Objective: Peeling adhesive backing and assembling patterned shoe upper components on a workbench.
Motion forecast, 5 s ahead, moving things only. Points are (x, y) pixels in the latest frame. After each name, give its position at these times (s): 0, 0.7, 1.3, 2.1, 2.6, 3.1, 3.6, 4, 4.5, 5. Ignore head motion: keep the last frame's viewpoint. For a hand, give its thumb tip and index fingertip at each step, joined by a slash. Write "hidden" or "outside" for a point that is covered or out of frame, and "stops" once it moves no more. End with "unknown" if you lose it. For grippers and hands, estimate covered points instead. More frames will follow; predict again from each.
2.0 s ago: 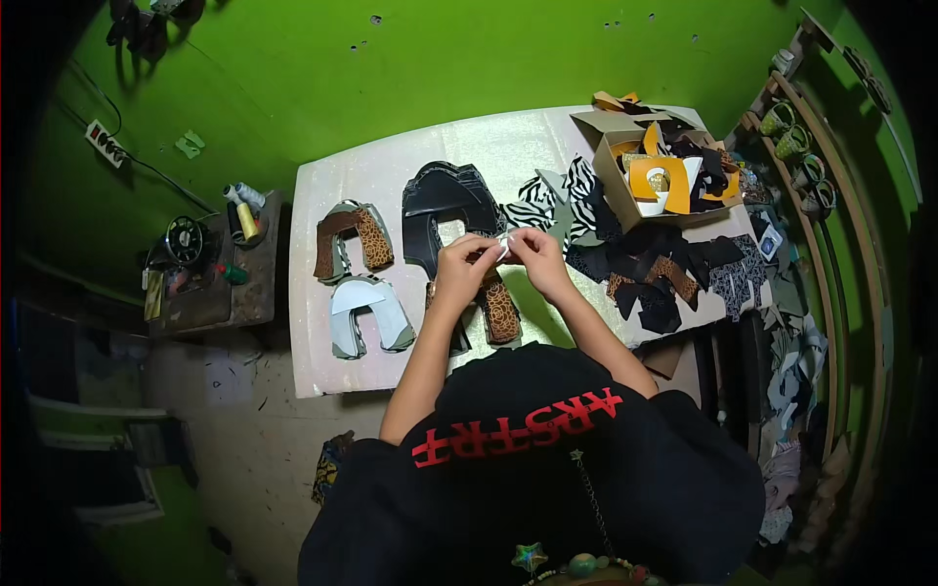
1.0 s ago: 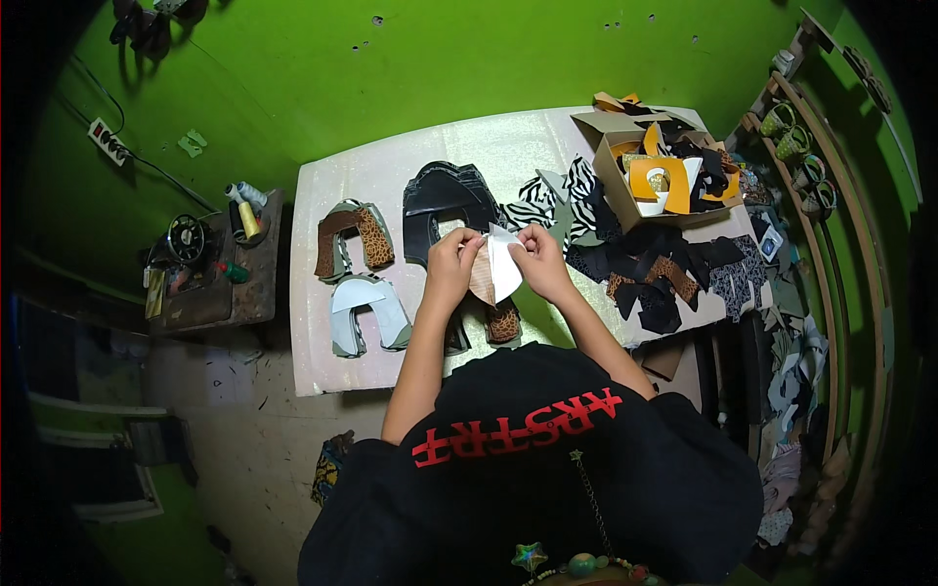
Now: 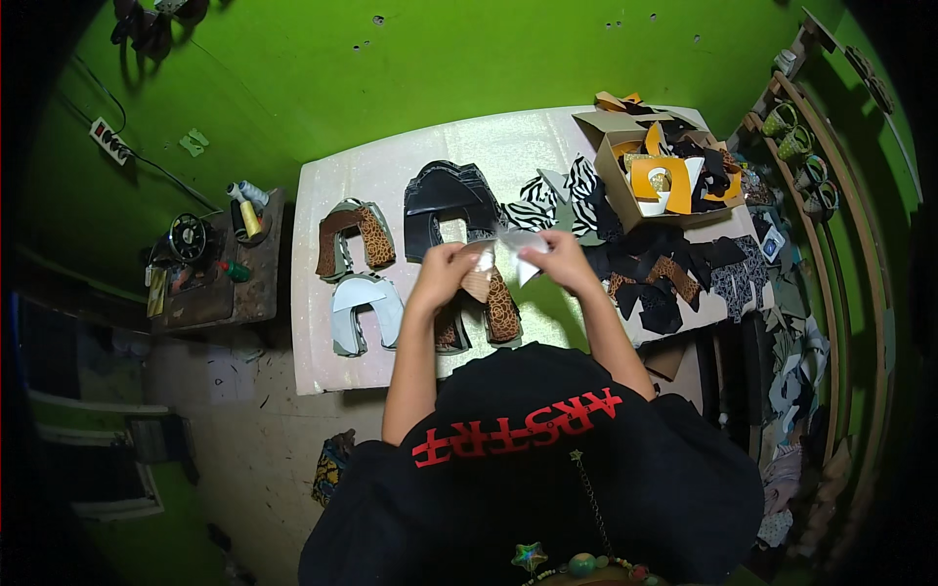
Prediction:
tan toe cap piece with white backing: (476, 272) (485, 248) (460, 267) stops
tan toe cap piece with white backing: (525, 252) (552, 210) stops
leopard and brown U-shaped upper: (668, 271) (668, 271) (668, 271) (683, 284) (638, 279) (552, 265) (463, 279) (457, 278) (470, 284) (470, 284)
left hand: (475, 258)/(477, 257) (488, 252)/(481, 235) (538, 221)/(509, 199) (583, 308)/(583, 301) (600, 286)/(598, 244) (530, 274)/(531, 272) (442, 293)/(438, 287) (430, 282)/(424, 285) (417, 273)/(419, 276) (423, 270)/(424, 278)
right hand: (521, 253)/(524, 249) (554, 227)/(568, 203) (596, 301)/(600, 293) (648, 282)/(653, 270) (622, 265)/(629, 258) (568, 274)/(571, 276) (494, 280)/(501, 264) (495, 282)/(515, 266) (564, 241)/(576, 224) (558, 222)/(567, 218)

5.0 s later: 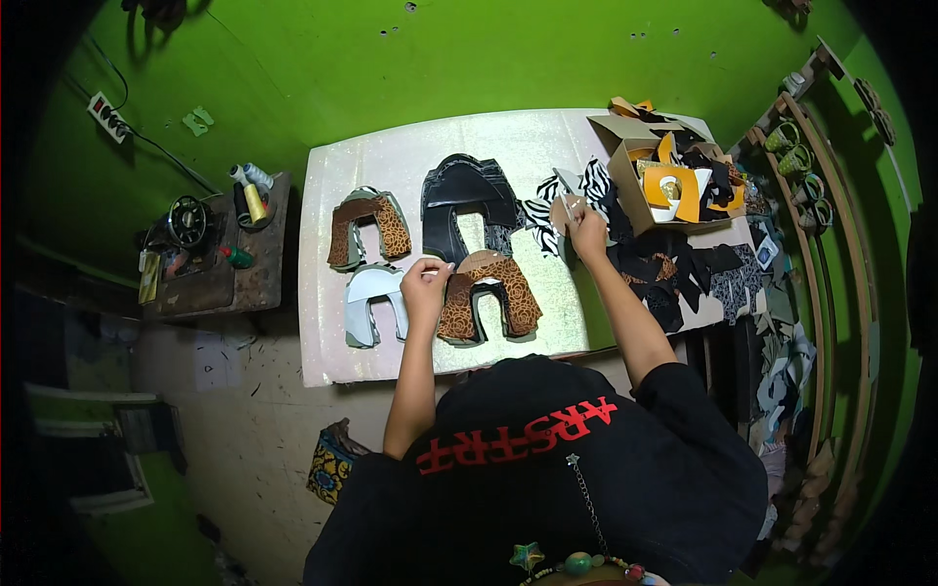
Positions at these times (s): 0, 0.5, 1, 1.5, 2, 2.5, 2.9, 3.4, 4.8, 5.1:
tan toe cap piece with white backing: (564, 212) (528, 236) (500, 259) (489, 267) (470, 248) (469, 250) (494, 252) (479, 264) stops
olive green toe cap piece: hidden hidden (516, 254) (513, 266) (534, 239) (543, 202) stops
left hand: (444, 264)/(444, 272) (482, 253)/(491, 259) (499, 264)/(502, 261) (474, 269)/(490, 252) (450, 256)/(460, 245) (461, 268)/(455, 261) (491, 282)/(488, 267) (463, 273)/(448, 263) (461, 279)/(453, 279) (467, 280)/(448, 284)
right hand: (572, 221)/(581, 218) (546, 237)/(550, 233) (527, 265)/(527, 258) (508, 292)/(500, 256) (548, 247)/(553, 242) (532, 236)/(535, 226) (501, 266)/(500, 258) (491, 265)/(496, 260) (504, 268)/(510, 268) (503, 265)/(515, 267)

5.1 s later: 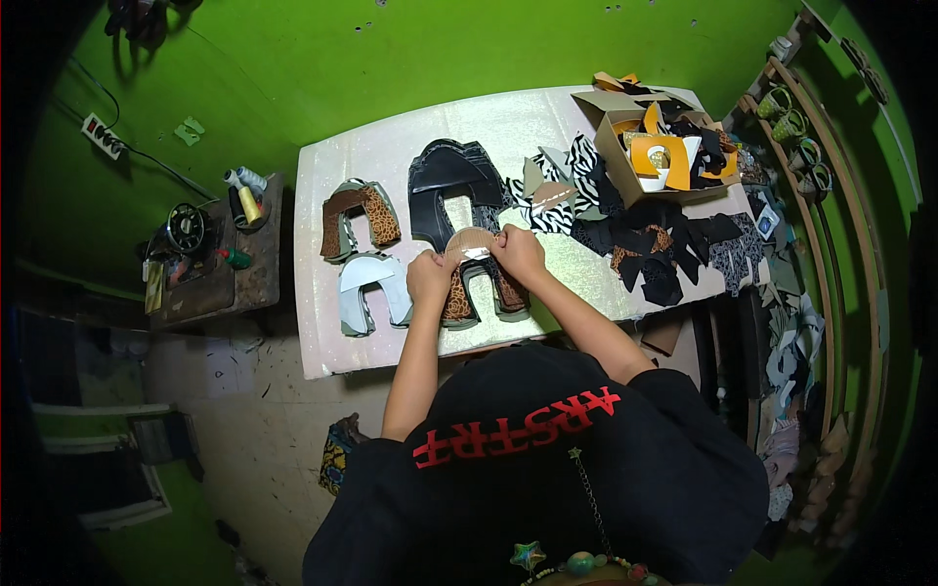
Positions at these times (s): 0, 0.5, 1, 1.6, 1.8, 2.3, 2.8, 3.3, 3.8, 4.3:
leopard and brown U-shaped upper: hidden hidden (623, 232) (627, 194) (570, 208) (517, 235) (550, 222) (571, 214) (611, 250) (608, 257)
left hand: (457, 262)/(440, 268) (461, 256)/(454, 253) (504, 246)/(498, 244) (499, 246)/(490, 235) (522, 254)/(513, 238) (500, 238)/(496, 231) (535, 219)/(532, 220) (549, 207)/(543, 206) (603, 241)/(606, 237) (563, 241)/(549, 235)
right hand: (492, 245)/(505, 246) (556, 235)/(566, 227) (614, 247)/(626, 234) (622, 201)/(627, 203) (569, 218)/(578, 200) (526, 242)/(520, 220) (568, 236)/(569, 206) (620, 253)/(621, 247) (635, 229)/(651, 212) (648, 216)/(653, 214)

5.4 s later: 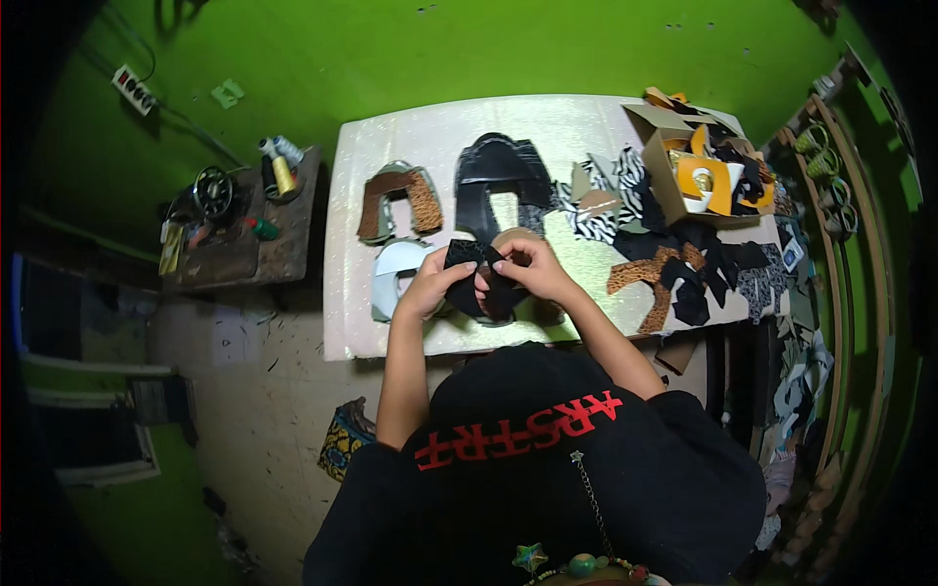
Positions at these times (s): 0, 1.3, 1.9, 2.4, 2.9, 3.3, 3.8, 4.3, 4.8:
black and grey spotted U-shaped upper: (478, 264) (405, 269) stops
left hand: (472, 265)/(479, 260) (387, 290)/(388, 285) (386, 288)/(371, 273) (425, 300)/(422, 272) (427, 303)/(429, 271) (427, 307)/(429, 272) (433, 287)/(433, 268) (514, 256)/(518, 246) (537, 272)/(539, 261)
right hand: (496, 267)/(496, 262) (437, 264)/(453, 264) (437, 281)/(449, 261) (444, 287)/(446, 265) (447, 292)/(448, 266) (445, 295)/(447, 266) (480, 262)/(481, 254) (592, 229)/(600, 217) (591, 229)/(605, 213)

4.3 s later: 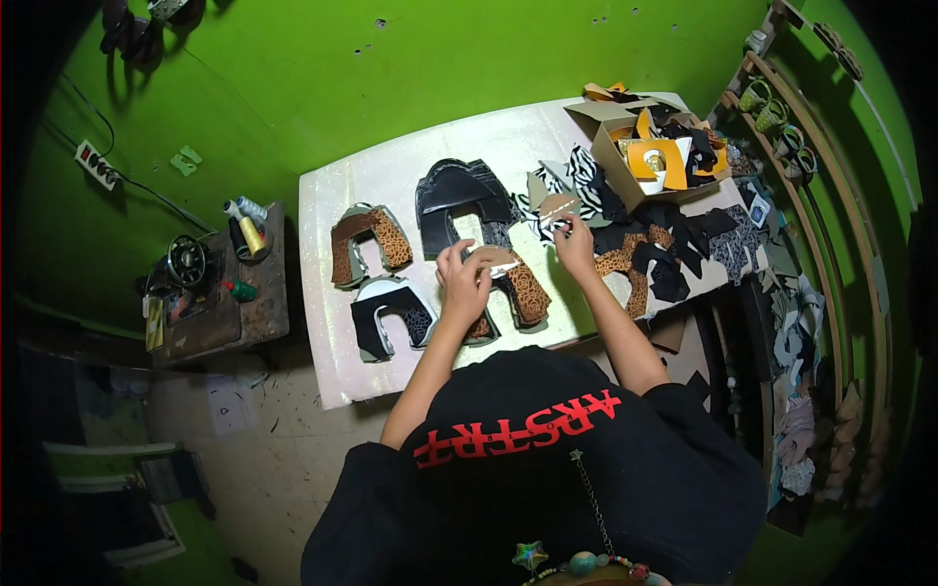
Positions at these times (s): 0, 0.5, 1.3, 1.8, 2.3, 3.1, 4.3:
zebra print toe cap piece: hidden hidden (592, 204) (445, 251) (380, 288) stops
left hand: (487, 273)/(488, 263) (512, 284)/(512, 273) (496, 285)/(500, 276) (431, 271)/(421, 256) (370, 303)/(363, 297) (375, 309)/(367, 310) (426, 294)/(425, 292)
right hand: (558, 232)/(563, 219) (557, 233)/(568, 214) (595, 210)/(598, 197) (472, 258)/(474, 224) (404, 287)/(409, 278) (405, 292)/(411, 279) (540, 280)/(547, 287)

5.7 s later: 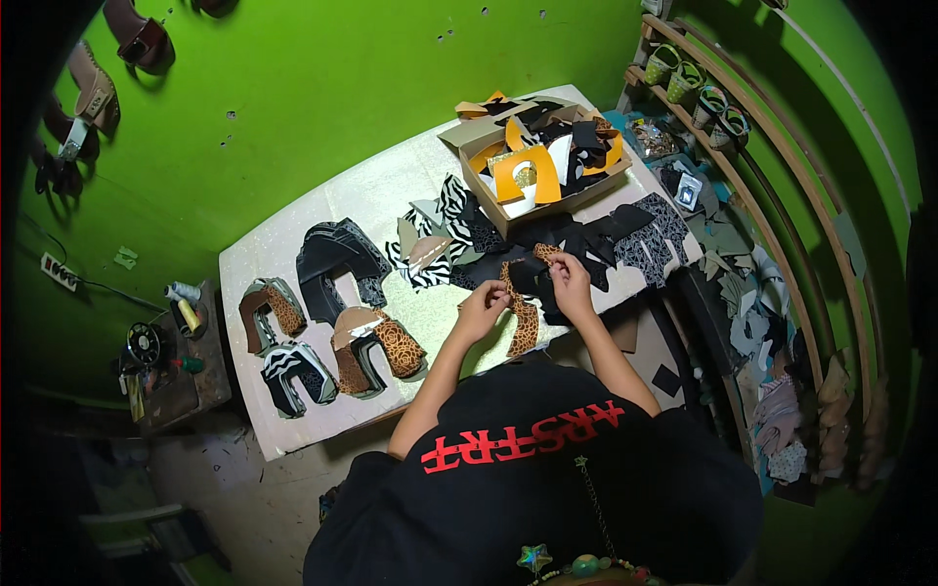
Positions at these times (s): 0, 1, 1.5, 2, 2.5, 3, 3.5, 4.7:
leopard and brown U-shaped upper: (517, 305) (501, 293) stops
black and grey spotted U-shaped upper: (547, 281) (315, 354) (265, 373) stops
zebra print toe cap piece: hidden hidden hidden (422, 277) (422, 277) (422, 277) (429, 273) (295, 340)
left hand: (508, 300)/(506, 289) (330, 356)/(330, 359) (273, 382)/(273, 384) (278, 382)/(277, 383) (280, 370)/(272, 366) (290, 357)/(284, 352) (371, 312)/(365, 305) (296, 348)/(291, 343)
right hand: (556, 271)/(553, 263) (360, 316)/(358, 313) (306, 352)/(313, 357) (316, 369)/(308, 351) (328, 331)/(327, 322) (445, 270)/(462, 256) (448, 272)/(461, 257) (327, 336)/(332, 328)

